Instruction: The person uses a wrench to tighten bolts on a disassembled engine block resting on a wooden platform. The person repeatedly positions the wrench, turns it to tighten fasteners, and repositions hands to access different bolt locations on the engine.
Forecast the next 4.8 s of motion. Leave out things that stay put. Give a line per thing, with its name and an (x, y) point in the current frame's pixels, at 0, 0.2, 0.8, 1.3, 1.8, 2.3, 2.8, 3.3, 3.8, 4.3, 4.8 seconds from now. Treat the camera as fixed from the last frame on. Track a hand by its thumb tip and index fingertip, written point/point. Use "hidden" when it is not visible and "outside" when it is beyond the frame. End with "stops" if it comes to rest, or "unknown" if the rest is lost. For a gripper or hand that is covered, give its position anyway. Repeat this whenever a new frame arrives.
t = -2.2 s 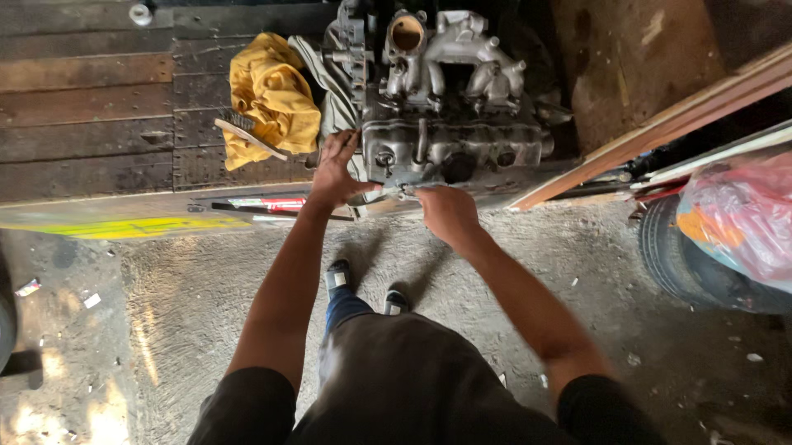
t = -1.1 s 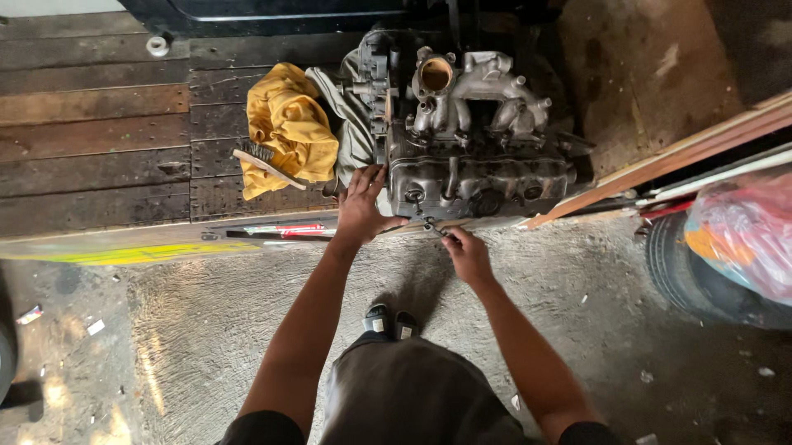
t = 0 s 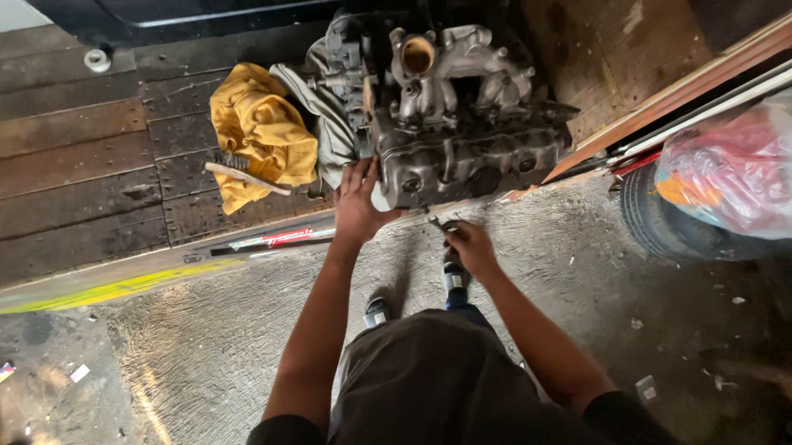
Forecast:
small metal wrench: (443, 227) (435, 227) (430, 215) (433, 218) (423, 213) (440, 226) (433, 224) (433, 225) (433, 220) (434, 228) (436, 235)
right hand: (447, 235)/(445, 231) (441, 235)/(438, 231) (442, 220)/(436, 213) (443, 224)/(441, 215) (437, 222)/(440, 219) (446, 232)/(447, 222) (438, 231)/(437, 223) (439, 231)/(439, 229) (441, 226)/(442, 220) (450, 219)/(442, 211) (439, 241)/(437, 238)

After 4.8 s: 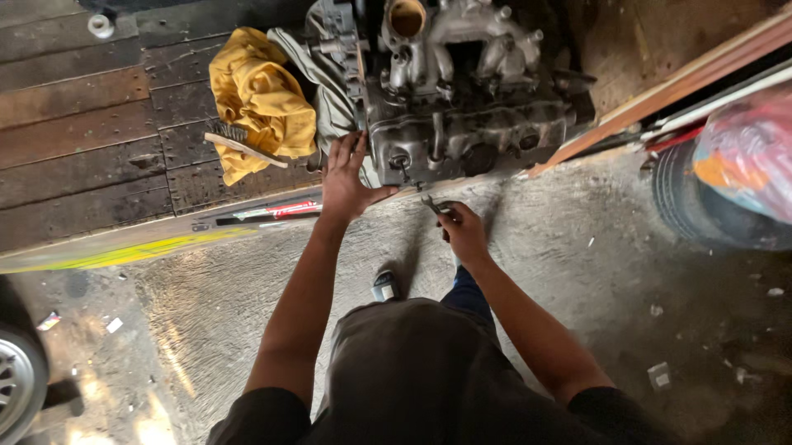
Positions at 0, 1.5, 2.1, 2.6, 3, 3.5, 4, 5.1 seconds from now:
small metal wrench: (437, 210) (435, 182) (426, 199) (436, 192) (440, 189) (430, 198) (429, 197) (439, 198)
right hand: (440, 216)/(438, 213) (447, 190)/(448, 179) (430, 207)/(428, 206) (444, 197)/(447, 188) (452, 195)/(455, 187) (435, 205)/(434, 202) (433, 204)/(432, 204) (442, 203)/(443, 199)

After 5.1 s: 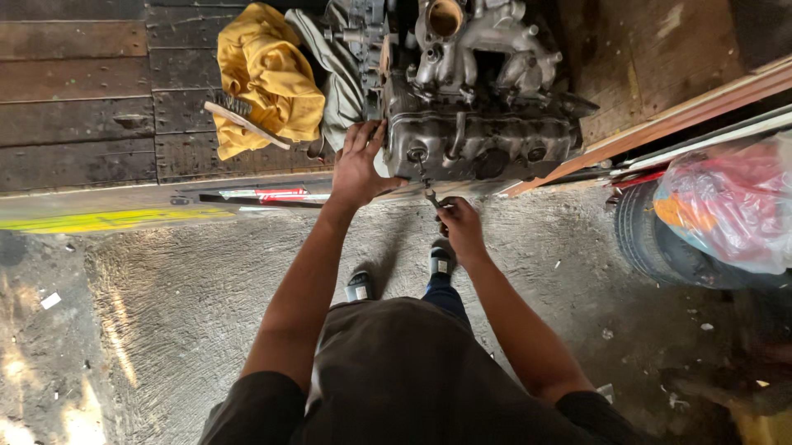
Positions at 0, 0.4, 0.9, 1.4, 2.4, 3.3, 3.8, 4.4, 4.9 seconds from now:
small metal wrench: (436, 204) (439, 193) (454, 194) (430, 186) (422, 202) (424, 200) (424, 202) (439, 221) (462, 205)
long dark bolt with washer: (426, 180) (425, 178) (425, 181) (420, 180) (425, 181) (423, 180) (424, 183) (437, 195) (454, 190)
left hand: (405, 191)/(381, 122) (406, 188)/(384, 120) (405, 188)/(383, 122) (401, 185)/(378, 121) (401, 185)/(379, 120) (402, 188)/(378, 121) (402, 185)/(377, 114) (418, 168)/(398, 95) (412, 172)/(393, 121)
right hand: (438, 209)/(439, 206) (443, 199)/(446, 192) (437, 195)/(437, 196) (417, 186)/(427, 199) (425, 181)/(420, 198) (423, 184)/(421, 196) (427, 187)/(421, 195) (440, 214)/(438, 229) (458, 206)/(451, 213)

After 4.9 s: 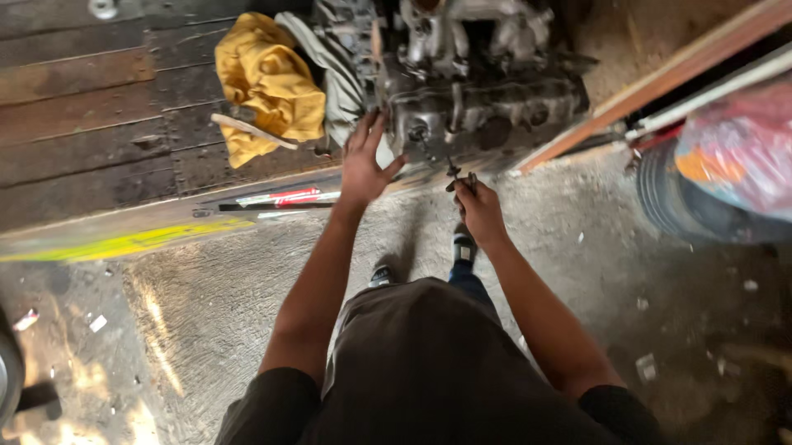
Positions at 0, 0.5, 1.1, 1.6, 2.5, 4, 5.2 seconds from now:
small metal wrench: (463, 184) (399, 180) (336, 164) (305, 152) (257, 131) (464, 155) (437, 146)
long dark bolt with washer: (453, 171) (378, 180) (307, 174) (280, 167) (234, 149) hidden hidden
left hand: (408, 158)/(383, 110) (373, 175)/(370, 166) (297, 180)/(298, 172) (273, 169)/(269, 163) (226, 153)/(224, 150) (374, 168)/(361, 139) (400, 142)/(383, 94)
right hand: (459, 186)/(453, 194) (388, 185)/(394, 196) (328, 171)/(329, 172) (292, 160)/(294, 156) (245, 142)/(246, 139) (449, 157)/(450, 160) (415, 152)/(426, 137)

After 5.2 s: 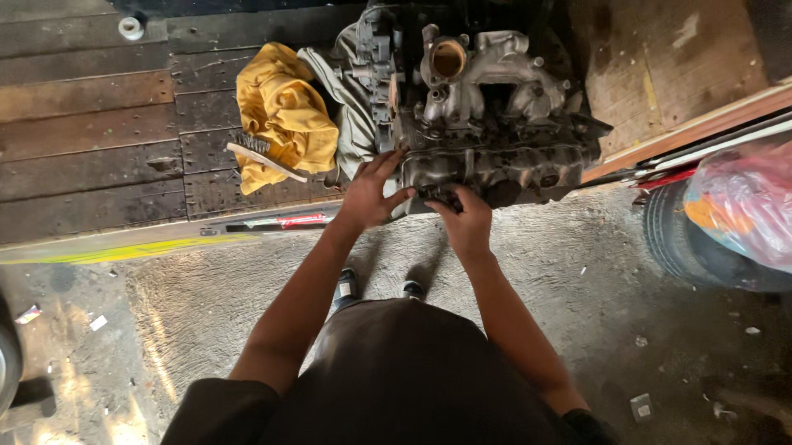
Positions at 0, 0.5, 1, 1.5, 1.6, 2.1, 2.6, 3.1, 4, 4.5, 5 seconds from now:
right hand: (429, 202)/(441, 189) (427, 201)/(440, 200) (428, 200)/(430, 209) (427, 203)/(433, 210) (429, 206)/(438, 199) (425, 209)/(437, 189) (422, 205)/(436, 187) (457, 206)/(459, 199) (455, 206)/(455, 198) (449, 207)/(451, 203) (450, 206)/(448, 207)

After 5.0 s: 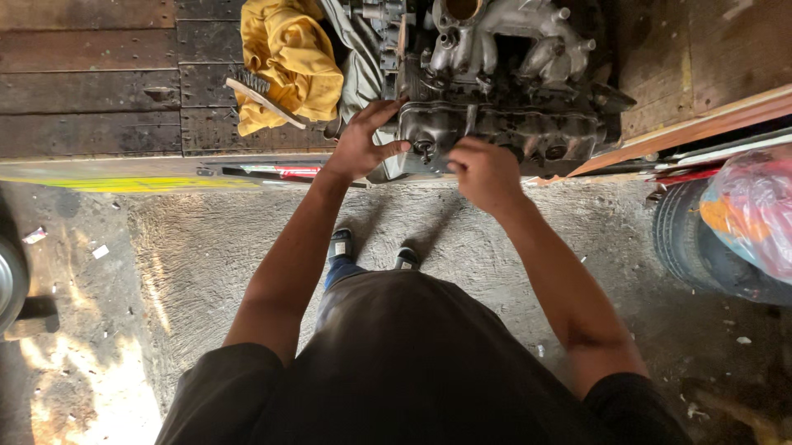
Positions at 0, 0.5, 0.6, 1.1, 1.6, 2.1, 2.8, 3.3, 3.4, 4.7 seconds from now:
small metal wrench: (451, 164) (457, 169) (459, 171) (452, 168) (448, 156) (452, 149) (449, 144) (447, 140) (450, 141) hidden
left hand: (412, 153)/(404, 100) (417, 152)/(409, 99) (418, 153)/(411, 100) (419, 151)/(411, 100) (419, 151)/(411, 96) (406, 133)/(410, 96) (406, 138)/(409, 94) (409, 139)/(409, 94) (409, 139)/(408, 94) (396, 126)/(385, 91)
right hand: (449, 167)/(446, 168) (451, 180)/(455, 166) (454, 177)/(458, 160) (447, 178)/(445, 161) (457, 168)/(450, 158) (459, 161)/(454, 151) (454, 168)/(445, 155) (448, 149)/(445, 137) (445, 150)/(447, 140) (456, 127)/(453, 124)

